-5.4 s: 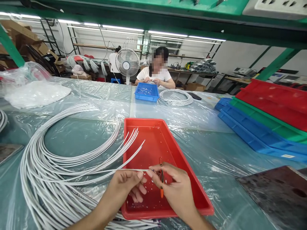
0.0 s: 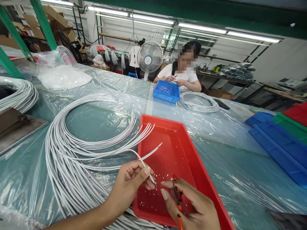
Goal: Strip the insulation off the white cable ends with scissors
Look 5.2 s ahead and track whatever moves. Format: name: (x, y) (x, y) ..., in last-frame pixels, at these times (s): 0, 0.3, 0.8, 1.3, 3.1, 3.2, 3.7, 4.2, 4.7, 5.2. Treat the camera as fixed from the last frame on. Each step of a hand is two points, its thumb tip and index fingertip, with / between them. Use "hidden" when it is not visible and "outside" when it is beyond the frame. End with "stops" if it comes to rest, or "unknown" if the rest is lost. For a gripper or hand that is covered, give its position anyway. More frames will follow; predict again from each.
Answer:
orange-handled scissors: (178, 199) (174, 202) (176, 195) (171, 184) (177, 206) (181, 197) (169, 209) (187, 200) (181, 204) (196, 187)
single white cable: (138, 155) (140, 157) (141, 156) (140, 158) (140, 158) (140, 158) (140, 158) (140, 161) (142, 161) (156, 167)
left hand: (153, 166)/(153, 177) (153, 169)/(155, 181) (153, 169)/(157, 182) (154, 170)/(157, 182) (157, 170)/(156, 180) (156, 169)/(156, 178) (157, 172)/(158, 179) (152, 170)/(156, 176) (155, 169)/(157, 180) (158, 170)/(165, 158)
right hand: (163, 191)/(163, 191) (162, 191)/(156, 187) (158, 188)/(160, 194) (156, 180)/(156, 186) (171, 198)/(165, 199) (175, 190)/(169, 185) (167, 198)/(154, 189) (164, 189)/(163, 189) (162, 198)/(164, 189) (179, 176)/(176, 174)

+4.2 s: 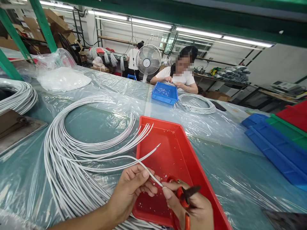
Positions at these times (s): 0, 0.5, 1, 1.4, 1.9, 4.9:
orange-handled scissors: (184, 199) (178, 204) (192, 187) (195, 189) (190, 186) hidden
single white cable: (139, 162) (140, 162) (154, 168) (164, 174) (156, 171) (144, 153)
left hand: (150, 170)/(154, 177) (153, 169)/(154, 180) (156, 171)/(163, 159) (164, 176)/(168, 177) (162, 181)/(166, 180) (154, 165)/(159, 177)
right hand: (162, 189)/(161, 189) (159, 198)/(161, 189) (177, 176)/(173, 174) (174, 182)/(173, 176) (171, 176)/(175, 182) unknown

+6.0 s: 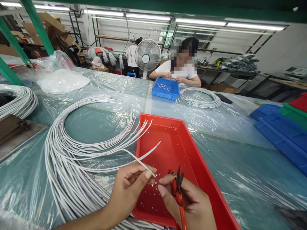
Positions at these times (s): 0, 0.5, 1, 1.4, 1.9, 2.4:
orange-handled scissors: (179, 195) (173, 195) (167, 193) (160, 196) (178, 192) (180, 210)
single white cable: (138, 160) (136, 169) (135, 169) (138, 160) (141, 157) (145, 167)
left hand: (152, 171)/(158, 170) (153, 179)/(162, 180) (152, 179)/(161, 180) (155, 173)/(157, 181) (156, 170)/(156, 177) (156, 170)/(164, 169)
right hand: (159, 186)/(161, 188) (162, 184)/(161, 186) (163, 186)/(159, 187) (161, 192)/(154, 192) (172, 184)/(167, 180) (180, 198)/(166, 192)

